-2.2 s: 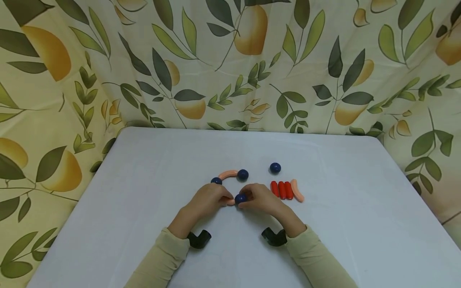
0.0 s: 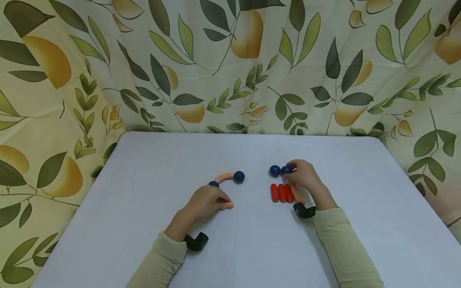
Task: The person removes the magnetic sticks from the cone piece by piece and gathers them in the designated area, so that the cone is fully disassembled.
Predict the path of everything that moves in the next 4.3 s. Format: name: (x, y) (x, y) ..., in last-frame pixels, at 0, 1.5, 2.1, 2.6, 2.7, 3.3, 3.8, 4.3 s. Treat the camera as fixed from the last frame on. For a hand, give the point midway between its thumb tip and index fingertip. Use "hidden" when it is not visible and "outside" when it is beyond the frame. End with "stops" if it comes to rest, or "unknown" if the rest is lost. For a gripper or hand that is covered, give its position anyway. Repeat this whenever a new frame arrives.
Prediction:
curved peach magnetic stick: (228, 205) (236, 207) (226, 205) (238, 207) (248, 204) (291, 190) (307, 191) (304, 192)
left hand: (237, 204) (248, 206) (229, 197) (230, 194) stops
right hand: (293, 170) (251, 199) (239, 207) (252, 208) (259, 206) (303, 196) (317, 196) (315, 198)

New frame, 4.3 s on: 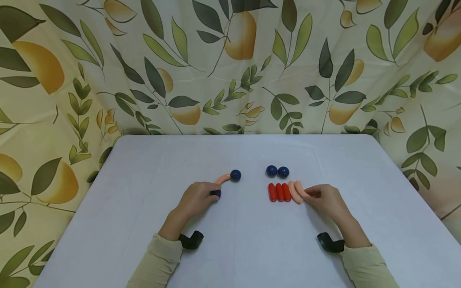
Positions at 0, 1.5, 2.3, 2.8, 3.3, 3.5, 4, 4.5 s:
dark blue magnetic ball: (216, 193) (223, 195) (224, 194) (230, 202) (233, 204) (234, 206) (260, 190) (292, 167)
curved peach magnetic stick: (223, 178) (222, 179) (222, 179) (222, 193) (224, 204) stops
dark blue magnetic ball: (236, 175) (231, 172) (231, 171) (220, 178) (216, 183) stops
left hand: (228, 193) (236, 195) (228, 190) (233, 195) (235, 205) stops
right hand: (312, 196) (258, 199) (229, 198) (235, 202) (239, 206) (242, 206) (265, 189) (297, 167)

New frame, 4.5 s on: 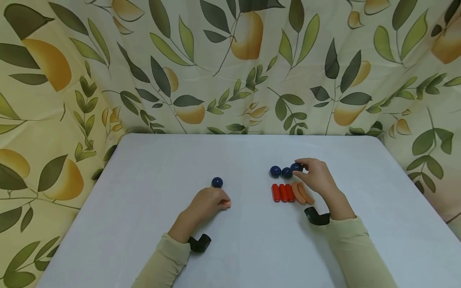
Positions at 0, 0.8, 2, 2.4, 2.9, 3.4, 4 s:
curved peach magnetic stick: (225, 204) (226, 204) (231, 205) (227, 202) (228, 202) (243, 204) (296, 189)
dark blue magnetic ball: (217, 183) (217, 183) hidden (223, 187) (224, 187) (230, 183) (251, 171)
left hand: (238, 205) (237, 204) (243, 193) (231, 185) (233, 185) (238, 180) (259, 170)
right hand: (302, 168) (304, 170) (251, 198) (240, 205) (241, 207) (257, 207) (305, 194)

